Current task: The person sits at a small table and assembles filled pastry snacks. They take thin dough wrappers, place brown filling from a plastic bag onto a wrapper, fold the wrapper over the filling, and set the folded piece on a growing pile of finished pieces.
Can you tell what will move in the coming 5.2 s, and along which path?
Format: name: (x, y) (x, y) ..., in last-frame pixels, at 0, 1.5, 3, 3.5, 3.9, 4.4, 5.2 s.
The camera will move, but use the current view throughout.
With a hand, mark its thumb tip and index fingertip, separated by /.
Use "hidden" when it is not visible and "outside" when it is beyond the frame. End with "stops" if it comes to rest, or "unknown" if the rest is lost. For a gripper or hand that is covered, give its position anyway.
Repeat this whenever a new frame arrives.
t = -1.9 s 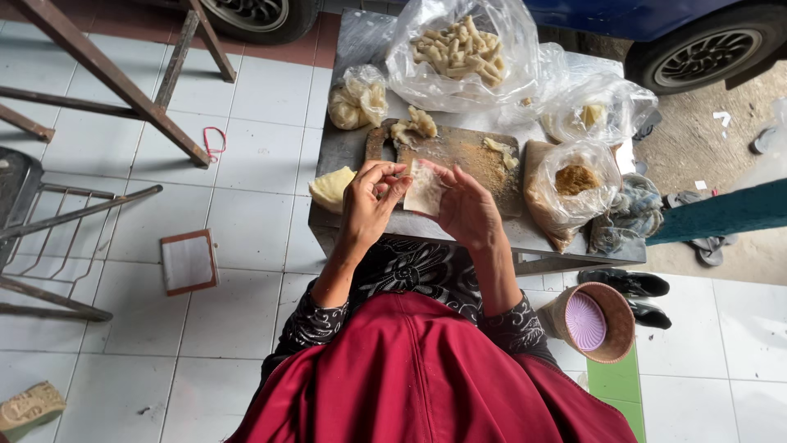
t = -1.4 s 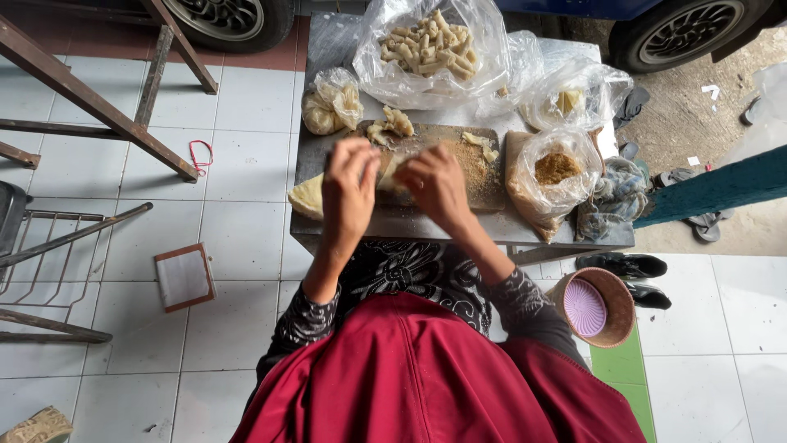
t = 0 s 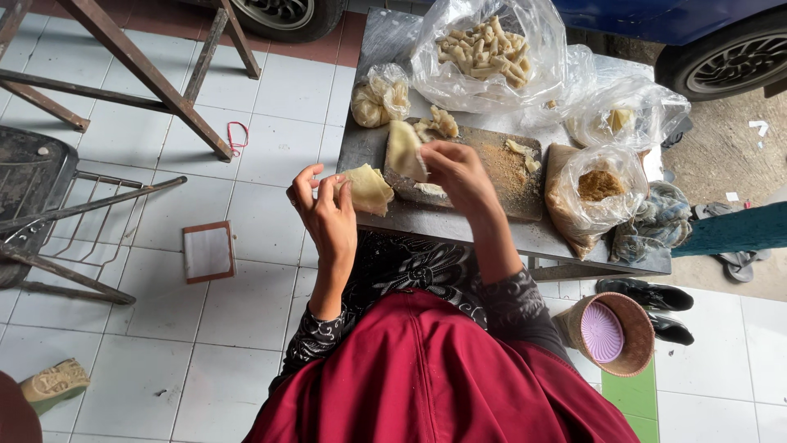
thin pale dough wrapper: (405, 151) (437, 184) (428, 167) (432, 168) (434, 161) hidden hidden
thin pale dough wrapper: hidden (384, 179) (392, 187) (404, 185) (439, 181) stops
left hand: (352, 183)/(343, 176) (371, 185)/(376, 188) (396, 186)/(385, 184) (397, 184)/(396, 185) (425, 197)/(421, 195) (420, 188)/(415, 175) (430, 206)/(426, 203)
right hand: (422, 151)/(412, 154) (447, 200)/(447, 188) (432, 185)/(437, 175) (432, 188)/(440, 174) (447, 199)/(451, 192) (446, 189)/(453, 163) (447, 144)/(420, 137)

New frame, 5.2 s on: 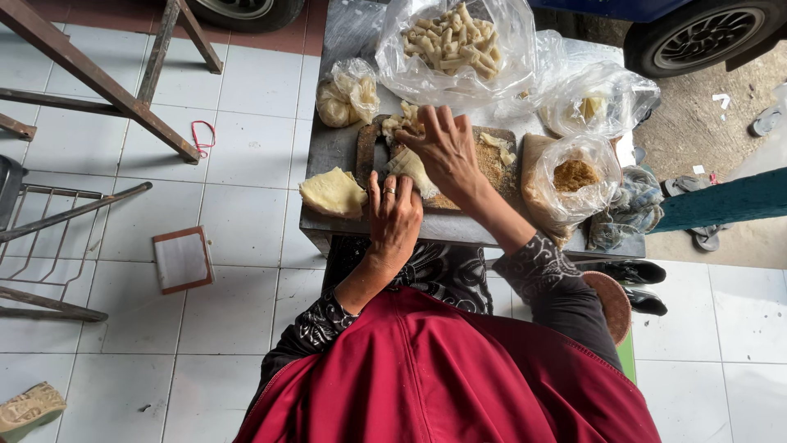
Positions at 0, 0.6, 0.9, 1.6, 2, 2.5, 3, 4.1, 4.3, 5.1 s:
left hand: (409, 200)/(404, 198) (412, 201)/(410, 183) (412, 200)/(410, 180) (397, 197)/(400, 193) (378, 186)/(364, 184) (388, 183)/(380, 183) (389, 184)/(380, 180) (395, 181)/(401, 171) (409, 177)/(409, 170) (405, 192)/(404, 189)
right hand: (422, 137)/(394, 130) (447, 160)/(409, 151) (462, 136)/(424, 124) (562, 165)/(574, 156) (539, 165)/(539, 155) (558, 160)/(583, 146) (407, 173)/(422, 157) (431, 178)/(450, 156) (429, 180)/(449, 159) (427, 204)/(419, 181)

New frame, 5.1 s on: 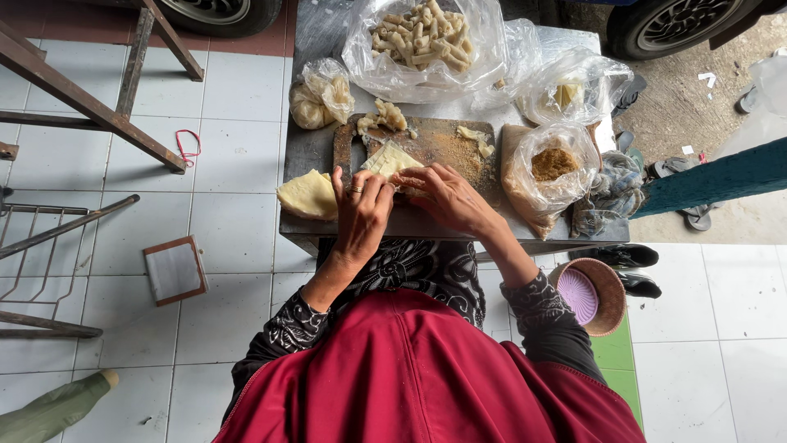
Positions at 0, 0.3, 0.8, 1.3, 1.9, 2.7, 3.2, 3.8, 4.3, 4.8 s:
thin pale dough wrapper: (391, 166) (387, 165) (388, 166) (385, 161) (389, 163) (392, 160) (392, 154) (410, 152) hidden hidden
left hand: (390, 190)/(389, 187) (394, 192)/(383, 187) (388, 196)/(382, 190) (380, 178)/(377, 176) (389, 184)/(383, 176) (382, 172)/(380, 171) (366, 178)/(366, 173) (377, 176)/(363, 173) (379, 172)/(367, 170) (367, 173)/(361, 179)
right hand: (413, 200)/(402, 178) (402, 188)/(399, 174) (406, 193)/(405, 178) (393, 179)/(395, 172) (398, 186)/(399, 173) (393, 176)/(398, 161) (393, 147)/(404, 138) (415, 158)/(418, 147) (569, 101)/(588, 98) (534, 154)/(530, 155)

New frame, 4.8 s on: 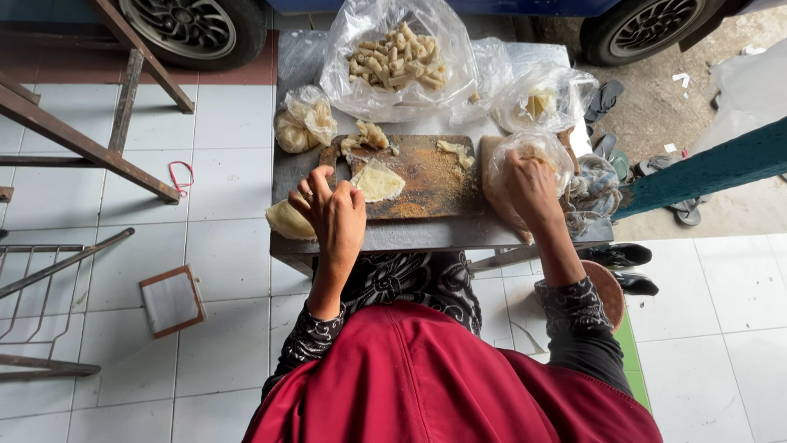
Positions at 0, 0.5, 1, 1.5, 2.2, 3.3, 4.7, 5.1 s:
thin pale dough wrapper: (378, 183) (378, 183) (373, 182) (384, 180) (378, 182) (378, 171) (385, 168) (380, 174)
left hand: (356, 191)/(351, 198) (358, 193)/(350, 198) (361, 195)/(353, 197) (379, 189)/(373, 190) (374, 197)/(372, 196) (375, 186)/(369, 184) (376, 188)/(368, 181) (373, 178)/(366, 175)
right hand: (518, 162)/(514, 163) (476, 153)/(489, 148) (381, 191)/(382, 185) (405, 191)/(414, 168) (396, 189)/(400, 172) (384, 189)/(389, 176) (382, 187)/(385, 175) (377, 173)/(382, 164)

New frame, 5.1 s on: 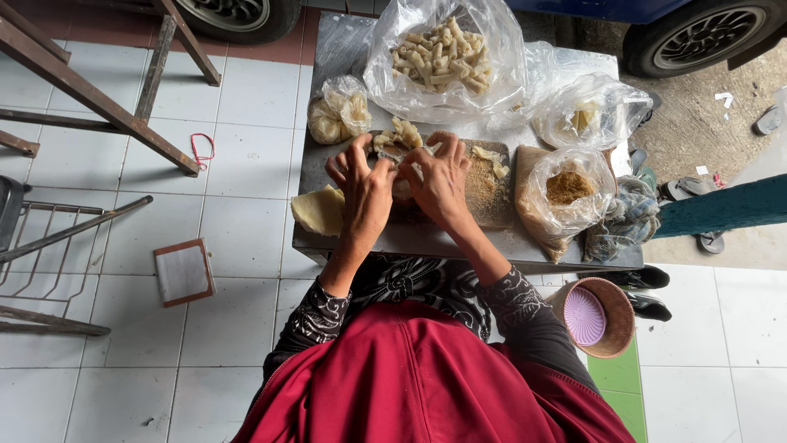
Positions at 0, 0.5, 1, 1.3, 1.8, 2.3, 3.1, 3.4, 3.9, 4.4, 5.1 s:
thin pale dough wrapper: (406, 171) (408, 170) (405, 171) (403, 169) (473, 56) hidden hidden hidden hidden hidden hidden
left hand: (397, 174)/(391, 170) (393, 182)/(392, 181) (384, 183)/(370, 179) (383, 181)/(372, 177) (372, 172)/(364, 174) (384, 165)/(378, 169) (372, 168)/(370, 156) (371, 170)/(371, 158) (391, 180)/(392, 162) (386, 192)/(386, 185) (385, 193)/(391, 186)
right hand: (402, 169)/(408, 160) (404, 182)/(410, 172) (403, 178)/(410, 165) (402, 173)/(407, 168) (474, 72)/(481, 51) (532, 162)/(531, 172) (397, 164)/(405, 161) (409, 169)/(407, 163) (408, 187)/(421, 175) (415, 195)/(423, 177) (413, 197)/(405, 184)

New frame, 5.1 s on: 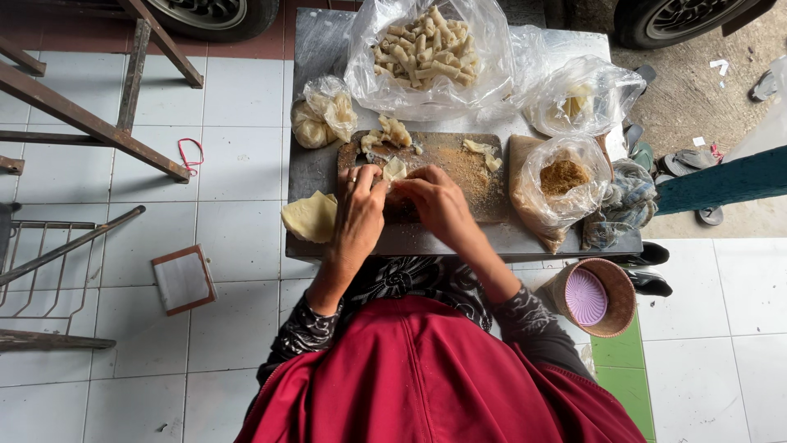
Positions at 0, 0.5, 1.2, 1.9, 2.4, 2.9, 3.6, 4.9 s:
thin pale dough wrapper: (393, 172) (394, 165) (393, 163) (394, 156) (392, 156) (390, 158) (393, 164) (423, 156)
left hand: (378, 190)/(383, 183) (388, 176)/(383, 170) (382, 177)/(382, 177) (391, 170)/(385, 164) (384, 166)/(383, 164) (388, 167)/(384, 161) (392, 173)/(388, 167) (303, 193)/(292, 183)
right hand: (406, 193)/(398, 180) (398, 183)/(397, 174) (405, 183)/(401, 173) (398, 176)/(396, 167) (398, 170)/(397, 163) (396, 167)/(398, 156) (398, 178)/(399, 165) (433, 168)/(428, 151)

